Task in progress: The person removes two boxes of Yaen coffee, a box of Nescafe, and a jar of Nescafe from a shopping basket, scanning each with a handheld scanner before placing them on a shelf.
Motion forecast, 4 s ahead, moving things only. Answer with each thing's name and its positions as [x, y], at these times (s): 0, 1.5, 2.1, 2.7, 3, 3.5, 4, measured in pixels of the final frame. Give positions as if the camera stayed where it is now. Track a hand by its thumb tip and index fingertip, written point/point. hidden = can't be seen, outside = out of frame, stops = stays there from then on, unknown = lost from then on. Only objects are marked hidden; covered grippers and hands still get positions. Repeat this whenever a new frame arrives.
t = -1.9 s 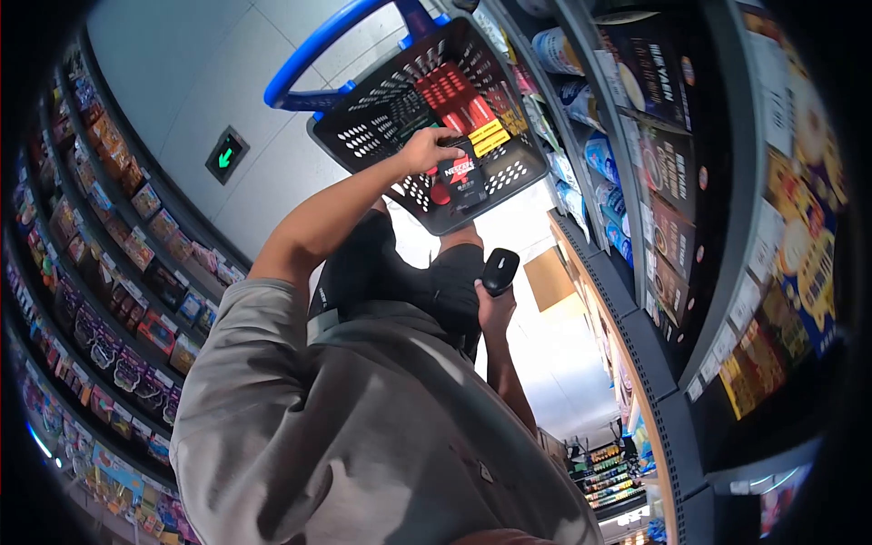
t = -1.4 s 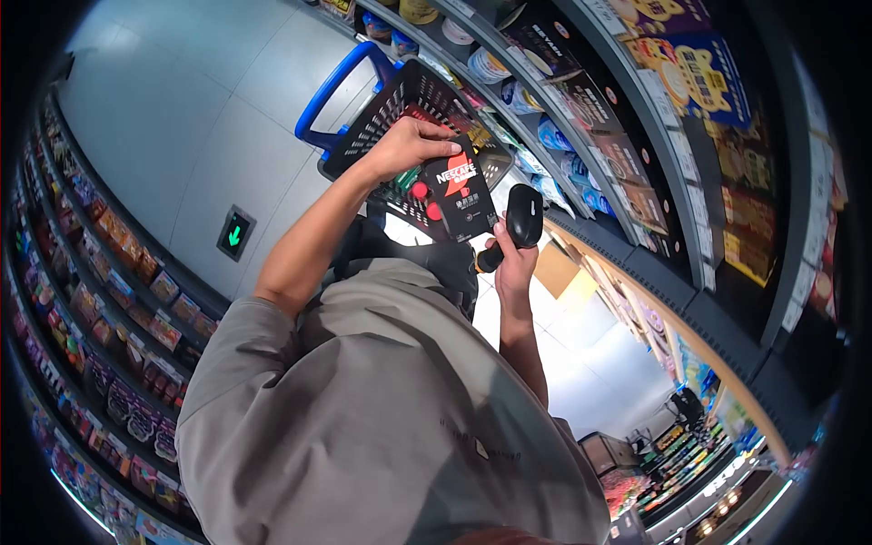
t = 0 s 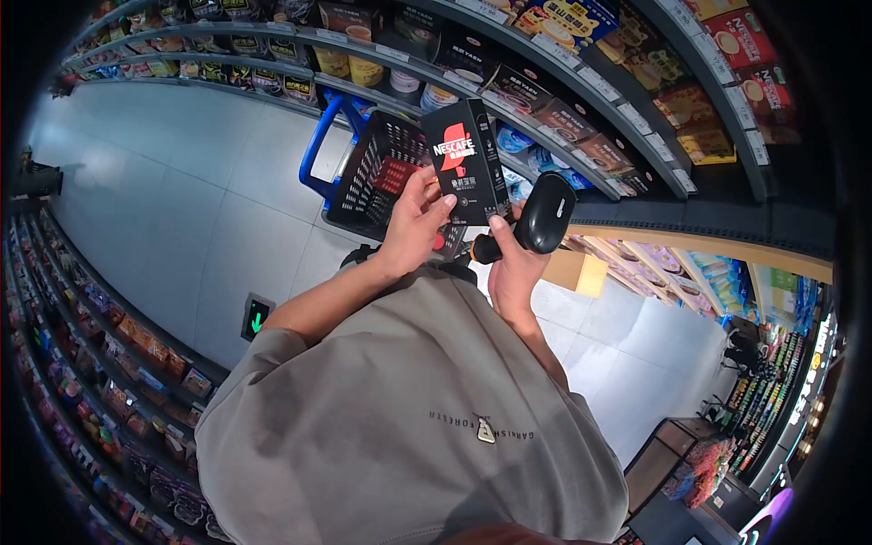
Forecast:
black Nescafe box: [465, 162] [432, 185] [458, 174] [444, 159] [449, 159] [453, 161] [477, 180]
black handheld barcode scanner: [546, 213] [495, 227] [515, 220] [482, 246] [485, 252] [513, 251] [538, 230]
left hand: [455, 199]/[447, 167] [410, 233]/[457, 182] [434, 216]/[452, 178] [428, 198]/[429, 163] [434, 198]/[435, 167] [434, 197]/[439, 167] [452, 205]/[473, 181]
right hand: [497, 220]/[522, 202] [454, 242]/[471, 220] [473, 231]/[484, 219] [447, 273]/[456, 247] [449, 279]/[459, 250] [473, 269]/[488, 240] [492, 244]/[511, 224]

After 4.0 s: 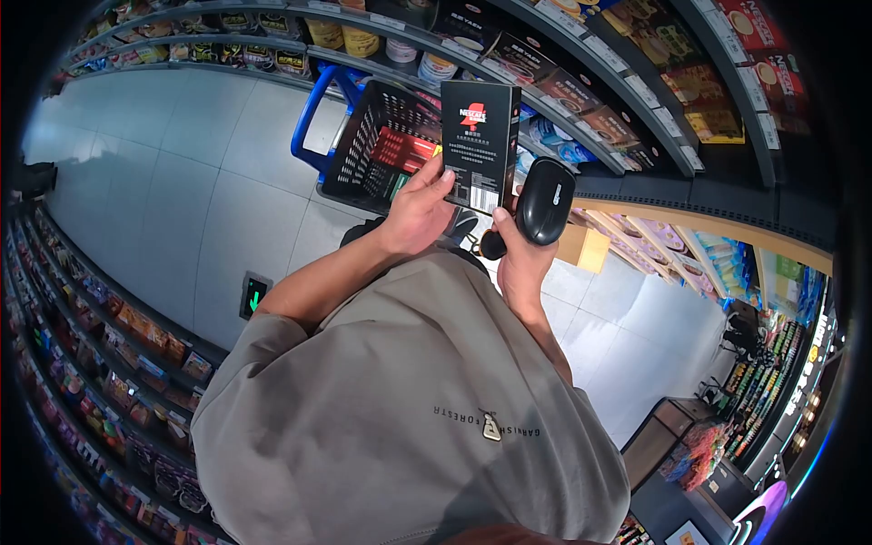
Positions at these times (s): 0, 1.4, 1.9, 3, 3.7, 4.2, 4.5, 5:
black Nescafe box: [480, 146] [469, 146] [494, 157] [531, 154] [509, 122] [518, 96] [549, 96] [592, 92]
black Nescafe box: hidden hidden [433, 184] [404, 167] [374, 127] [374, 127] [374, 127] hidden
black handheld barcode scanner: [545, 200] [522, 188] [540, 202] [569, 202] [557, 167] [581, 142] [602, 147] [624, 146]
black shopping basket with blue handle: [386, 150] [386, 150] [393, 152] [370, 139] [330, 97] stops
left hand: [453, 172]/[475, 147] [445, 184]/[467, 161] [342, 113]/[309, 86] [273, 90]/[263, 92] [245, 67]/[238, 57] [485, 94]/[478, 58] [536, 92]/[518, 40] [598, 78]/[601, 44]
right hand: [496, 214]/[516, 193] [477, 199]/[493, 189] [496, 209]/[520, 189] [532, 199]/[550, 191] [515, 171]/[534, 155] [539, 144]/[551, 135] [564, 151]/[575, 143] [591, 143]/[605, 135]

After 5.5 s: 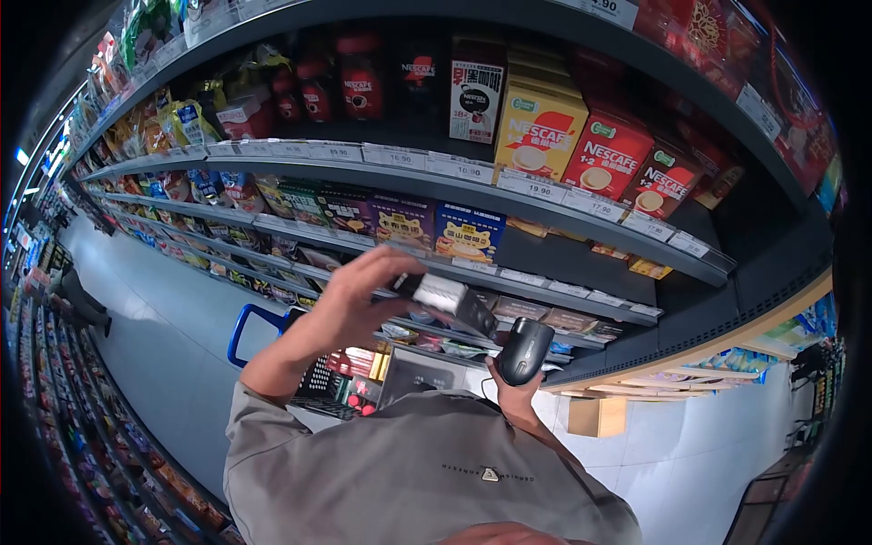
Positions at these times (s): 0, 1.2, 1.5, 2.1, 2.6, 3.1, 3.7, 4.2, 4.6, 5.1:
black Nescafe box: [450, 302] [403, 88] [409, 85] [411, 83] [416, 82] [417, 83] [417, 82] [416, 86] hidden hidden
black handheld barcode scanner: [525, 350] [511, 346] [511, 346] [506, 345] [506, 346] [507, 347] [510, 347] [514, 350] [504, 362] [492, 376]
left hand: [408, 308]/[421, 270] [391, 65]/[398, 40] [398, 65]/[403, 41] [398, 64]/[403, 40] [403, 72]/[412, 37] [411, 79]/[421, 41] [412, 75]/[422, 39] [407, 77]/[414, 39] unknown
right hand: [486, 361]/[507, 337] [479, 355]/[492, 342] [479, 352]/[491, 342] [476, 353]/[486, 343] [477, 353]/[486, 345] [477, 355]/[488, 346] stops

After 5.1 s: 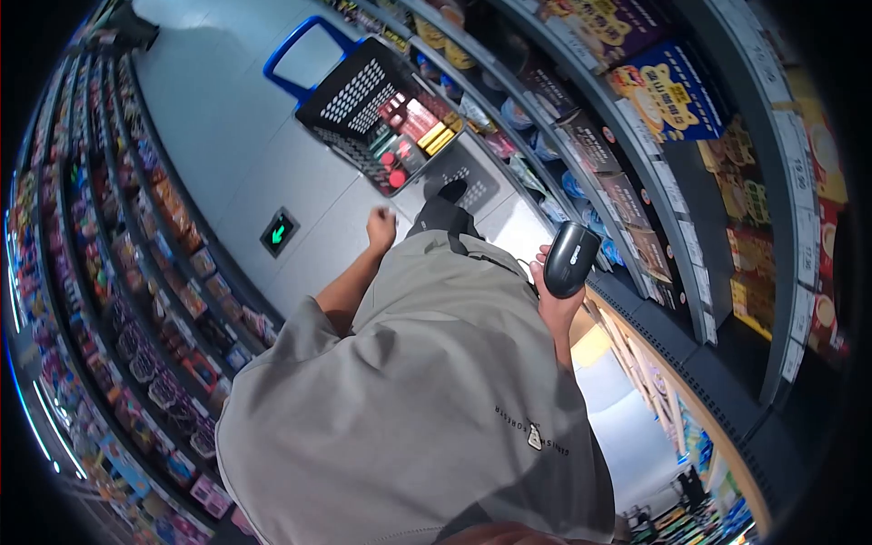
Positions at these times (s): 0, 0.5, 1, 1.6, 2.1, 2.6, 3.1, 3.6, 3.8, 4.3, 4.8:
black Nescafe box: [409, 154] [409, 154] [409, 154] [408, 150] [411, 157] [411, 154] [406, 136] [501, 175] [528, 196] [592, 210] [597, 202]
black handheld barcode scanner: [571, 259] [526, 243] [481, 211] [453, 200] [443, 196] [442, 195] [477, 186] [566, 218] [586, 246] [628, 291] [619, 285]
left hand: [391, 212]/[386, 210] [369, 234]/[360, 229] [386, 147]/[378, 139] [400, 142]/[389, 130] [402, 150]/[399, 145] [401, 153]/[398, 144] [394, 122]/[392, 118] [480, 129]/[485, 125] [520, 146]/[526, 141] [571, 249]/[582, 217] [563, 235]/[574, 198]
right hand: [533, 265]/[548, 250] [495, 257]/[508, 251] [451, 225]/[467, 217] [426, 213]/[443, 210] [423, 212]/[432, 202] [418, 210]/[428, 204] [446, 201]/[459, 195] [527, 221]/[546, 207] [549, 243]/[577, 230] [600, 274]/[616, 267] [586, 267]/[609, 259]

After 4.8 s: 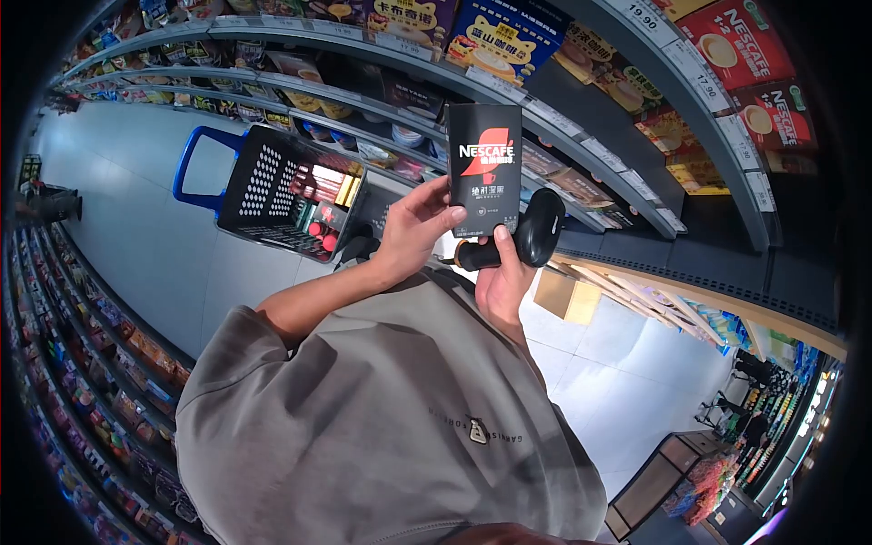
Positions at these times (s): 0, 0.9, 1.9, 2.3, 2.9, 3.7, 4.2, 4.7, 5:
black Nescafe box: [485, 169] [455, 166] [424, 172] [438, 167] [440, 130] [429, 186] [442, 218] [438, 215] [454, 203]
black handheld barcode scanner: [540, 228] [516, 239] [482, 238] [497, 223] [457, 233] [512, 232] [515, 220] [509, 213] [521, 214]
left hand: [461, 213]/[458, 177] [431, 205]/[425, 155] [396, 225]/[447, 182] [416, 216]/[448, 186] [422, 170]/[427, 140] [417, 187]/[444, 204] [431, 209]/[453, 240] [433, 215]/[449, 237] [400, 163]/[424, 174]
right hand: [498, 229]/[519, 211] [460, 234]/[497, 216] [421, 239]/[467, 208] [437, 228]/[478, 201] [417, 252]/[432, 244] [458, 231]/[505, 206] [462, 237]/[491, 204] [453, 234]/[482, 199] [464, 224]/[501, 198]

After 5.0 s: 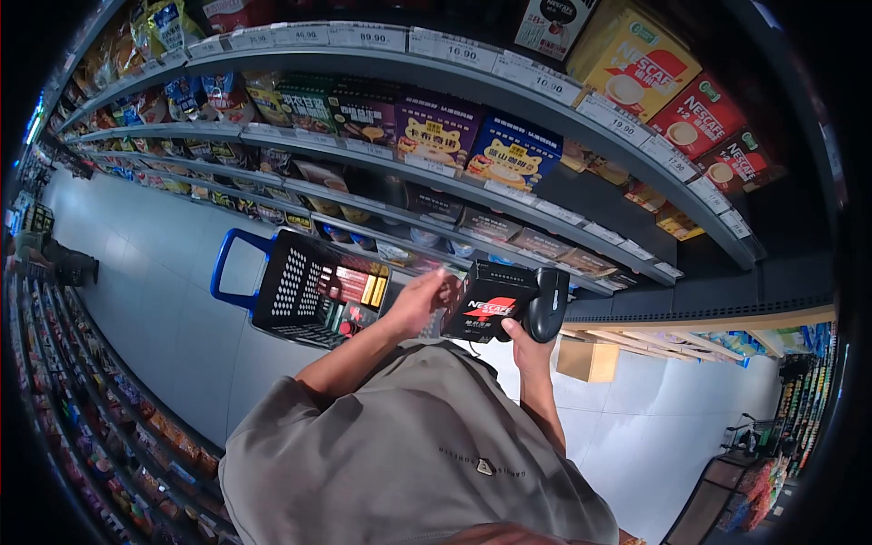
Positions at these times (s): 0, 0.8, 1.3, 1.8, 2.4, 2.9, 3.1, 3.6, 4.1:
black Nescafe box: [490, 302] [463, 263] outside outside outside outside stops
black handheld barcode scanner: [546, 304] [526, 300] [511, 315] [507, 318] [511, 322] [510, 324] stops
left hand: [442, 274]/[461, 280] [445, 264]/[457, 225] [361, 2]/outside outside outside outside outside outside outside
right hand: [503, 320]/[528, 293] [486, 307]/[500, 296] [476, 327]/[483, 316] [471, 330]/[479, 319] [476, 331]/[483, 322] [476, 331]/[484, 323] stops

